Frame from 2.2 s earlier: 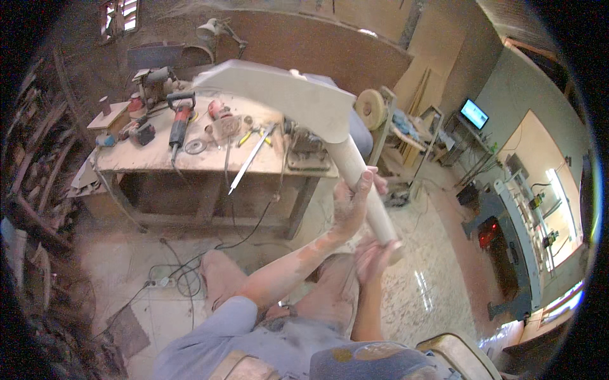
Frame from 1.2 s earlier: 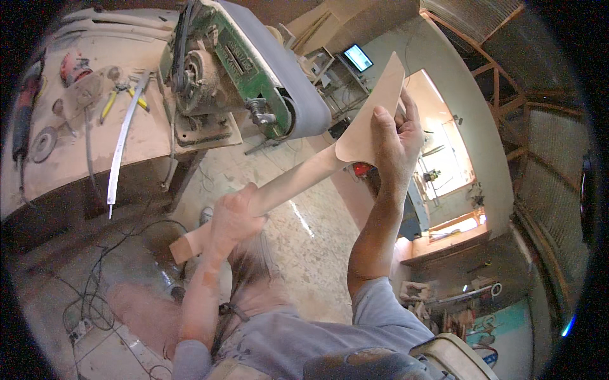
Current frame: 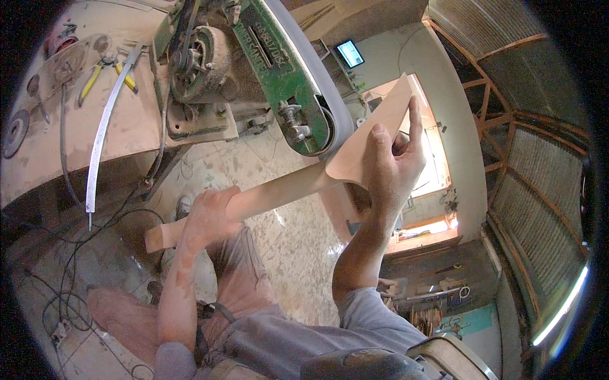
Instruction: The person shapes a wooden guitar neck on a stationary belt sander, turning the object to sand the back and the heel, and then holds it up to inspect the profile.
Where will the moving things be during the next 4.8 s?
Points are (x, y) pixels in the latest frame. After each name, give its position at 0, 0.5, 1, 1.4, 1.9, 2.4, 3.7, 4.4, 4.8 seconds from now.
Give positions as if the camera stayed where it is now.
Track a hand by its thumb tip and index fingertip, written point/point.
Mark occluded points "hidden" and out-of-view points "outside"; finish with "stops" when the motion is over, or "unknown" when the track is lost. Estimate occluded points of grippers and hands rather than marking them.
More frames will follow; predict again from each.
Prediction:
wooden guitar neck: (295, 185) (269, 208) (250, 224) (251, 224) (294, 186) (305, 181) (309, 174) stops
left hand: (234, 217)/(235, 200) (222, 231)/(222, 219) (214, 240)/(213, 230) (215, 241)/(216, 226) (239, 220)/(239, 203) (248, 219)/(248, 201) (264, 216)/(268, 194) (271, 217)/(276, 193) (274, 219)/(281, 202)
right hand: (382, 130)/(412, 103) (347, 159)/(390, 127) (317, 188)/(360, 157) (325, 181)/(363, 150) (383, 116)/(407, 89) (393, 103)/(414, 78) (392, 81)/(409, 66) (396, 73)/(402, 79) (391, 67)/(403, 79)

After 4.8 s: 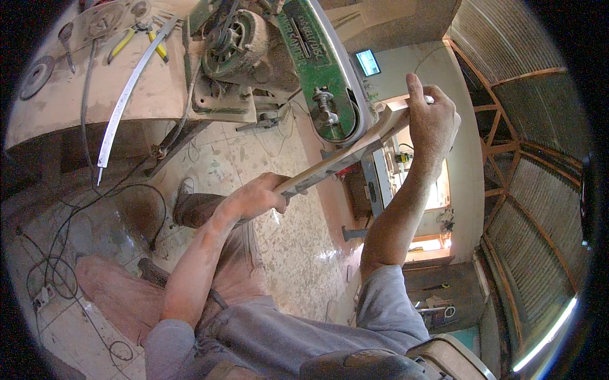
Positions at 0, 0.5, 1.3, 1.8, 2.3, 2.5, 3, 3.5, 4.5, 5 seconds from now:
wooden guitar neck: (326, 168) (325, 171) (330, 195) (339, 188) (379, 170) (385, 142) (349, 88) (335, 71) (324, 63) (331, 80)
left hand: (282, 206)/(290, 192) (277, 198)/(283, 183) (291, 225)/(306, 219) (295, 221)/(302, 206) (347, 175)/(381, 168) (351, 140)/(364, 105) (285, 52)/(288, 26) (223, 1)/outside outside outside
right hand: (412, 79)/(422, 92) (418, 83)/(414, 82) (427, 113)/(430, 127) (427, 190)/(428, 179) (379, 182)/(390, 170) (381, 156)/(397, 154) (358, 116)/(369, 110) (356, 119)/(352, 95) (344, 106)/(354, 89) (354, 113)/(354, 94)

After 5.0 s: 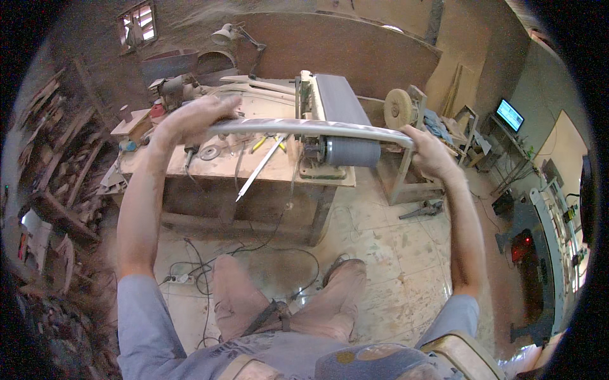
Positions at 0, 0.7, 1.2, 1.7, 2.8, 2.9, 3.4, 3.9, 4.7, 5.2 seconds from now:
wooden guitar neck: (338, 129) (406, 141) (410, 141) (411, 134) (390, 132) (389, 136) (364, 126) (337, 123) (321, 122) (360, 128)
left hand: (242, 118)/(237, 121) (291, 130)/(294, 134) (297, 132)/(300, 135) (306, 114)/(298, 108) (273, 124)/(277, 113) (264, 124)/(265, 127) (235, 109)/(227, 112) (211, 115)/(208, 114) (187, 117)/(186, 109) (254, 239)/(262, 227)
right hand: (419, 152)/(407, 134) (468, 163)/(460, 147) (466, 161)/(462, 144) (462, 151)/(462, 136) (450, 153)/(448, 139) (451, 157)/(446, 145) (426, 147)/(426, 128) (412, 148)/(408, 126) (391, 142)/(389, 123) (450, 72)/(458, 71)

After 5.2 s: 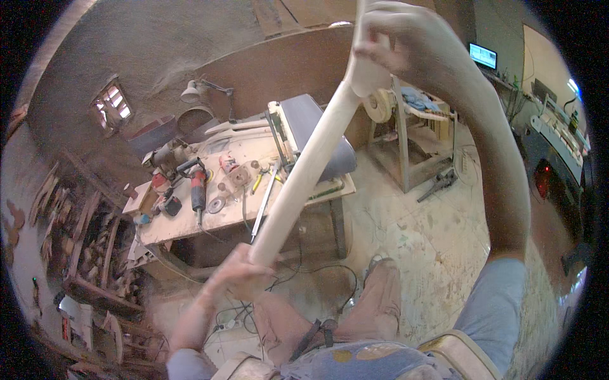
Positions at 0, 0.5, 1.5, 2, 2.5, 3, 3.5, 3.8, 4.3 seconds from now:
wooden guitar neck: (322, 144) (337, 104) (323, 140) (350, 136) (349, 132) (348, 132) (347, 133) (348, 138) (347, 131)
left hand: (272, 271)/(278, 259) (347, 239)/(345, 218) (259, 106)/(272, 150) (288, 142)/(289, 148) (291, 149)/(288, 149) (292, 151)/(286, 150) (293, 156)/(287, 150) (284, 170)/(288, 159) (295, 151)/(287, 148)
right hand: (381, 51)/(390, 46) (369, 196)/(368, 176) (413, 144)/(410, 133) (408, 134)/(397, 120) (408, 129)/(390, 108) (407, 125)/(389, 106) (404, 121)/(391, 107) (400, 131)/(394, 118) (401, 116)/(395, 103)

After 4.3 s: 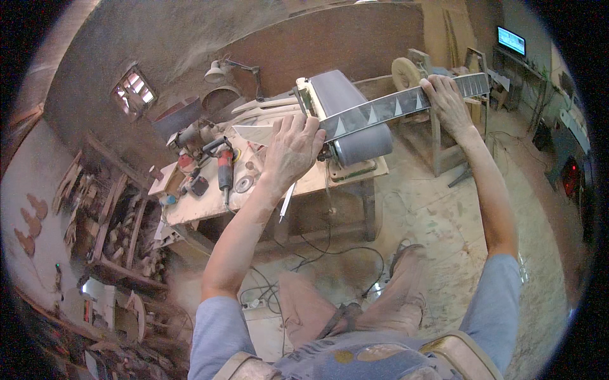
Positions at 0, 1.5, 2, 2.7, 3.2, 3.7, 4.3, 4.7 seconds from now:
wooden guitar neck: (376, 111) (299, 136) (276, 152) (274, 140) (245, 178) (243, 167) (247, 167) (241, 163)
left hand: (321, 132)/(312, 129) (226, 164)/(226, 162) (210, 173)/(216, 181) (146, 145)/(170, 150) (211, 143)/(230, 145) (221, 152)/(245, 152) (231, 138)/(243, 142) (235, 136)/(242, 137)
right hand: (431, 98)/(424, 83) (423, 99)/(414, 83) (425, 127)/(412, 115) (438, 151)/(421, 133) (326, 225)/(318, 222) (307, 223)/(289, 238) (280, 213)/(249, 224) (272, 204)/(241, 217)

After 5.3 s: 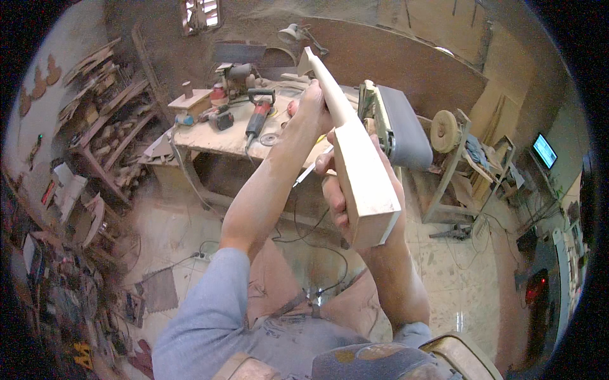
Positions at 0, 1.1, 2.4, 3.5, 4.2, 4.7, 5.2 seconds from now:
wooden guitar neck: (333, 95) (383, 115) (374, 126) (350, 124) (380, 130) (384, 136) (370, 133)
left hand: (321, 75)/(332, 84) (368, 100)/(378, 105) (354, 127)/(358, 110) (303, 110)/(321, 108) (359, 122)/(370, 117) (369, 129)/(378, 124) (352, 124)/(359, 118)
right hand: (379, 138)/(332, 136) (476, 180)/(463, 161) (462, 151)/(464, 140) (440, 156)/(439, 143) (467, 160)/(467, 146) (470, 169)/(466, 152) (464, 175)/(460, 159)

